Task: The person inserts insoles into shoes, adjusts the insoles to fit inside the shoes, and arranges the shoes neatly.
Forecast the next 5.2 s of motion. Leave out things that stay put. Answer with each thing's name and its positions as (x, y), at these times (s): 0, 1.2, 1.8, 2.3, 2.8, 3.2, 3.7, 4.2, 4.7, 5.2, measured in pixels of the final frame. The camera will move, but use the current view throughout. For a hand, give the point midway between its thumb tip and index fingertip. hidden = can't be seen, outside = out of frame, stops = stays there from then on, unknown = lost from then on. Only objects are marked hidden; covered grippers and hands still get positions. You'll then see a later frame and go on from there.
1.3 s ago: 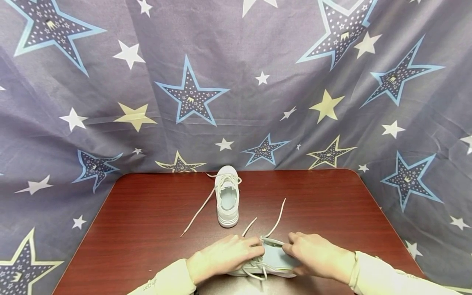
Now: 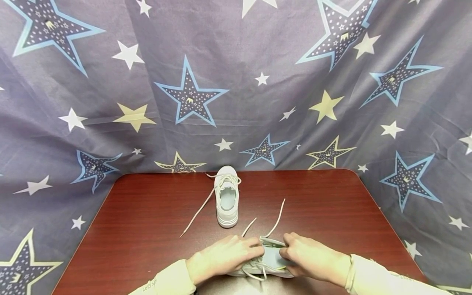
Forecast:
right hand: (282, 263) (280, 258) (278, 260) (276, 262) (273, 260) (271, 260) (274, 262) (268, 261) stops

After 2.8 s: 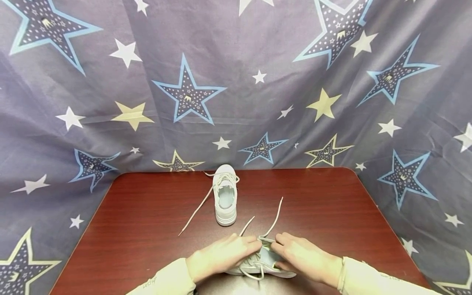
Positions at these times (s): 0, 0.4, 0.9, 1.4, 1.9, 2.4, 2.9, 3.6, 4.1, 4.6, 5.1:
right hand: (270, 257) (269, 257) (272, 260) (266, 258) (268, 255) (265, 255) (262, 252) (260, 255) (267, 256) (279, 261) (279, 261)

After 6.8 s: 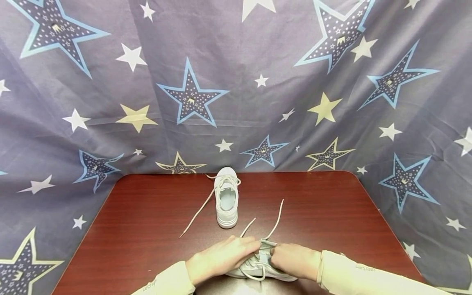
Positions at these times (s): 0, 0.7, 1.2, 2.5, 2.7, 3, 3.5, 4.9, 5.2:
white lace-up sneaker: (260, 261) (260, 261) (260, 261) (261, 261) (261, 260) (261, 260) (264, 262) (264, 199) (259, 195)
light blue insole: (266, 259) hidden hidden (280, 263) (280, 263) (280, 263) (282, 274) (268, 210) (260, 204)
left hand: (249, 253) (248, 252) (249, 253) (227, 233) stops
right hand: (273, 265) (275, 264) (274, 266) (260, 244) (259, 245) (258, 244) (263, 248) (267, 188) (261, 184)

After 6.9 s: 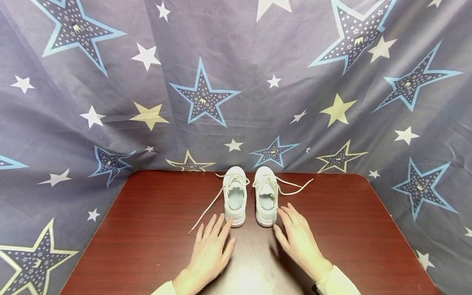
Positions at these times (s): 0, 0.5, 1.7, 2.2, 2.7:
left hand: (228, 227) (228, 226) (231, 226) (233, 225) (223, 211)
right hand: (270, 216) (268, 223) (262, 224) (259, 224) (270, 209)

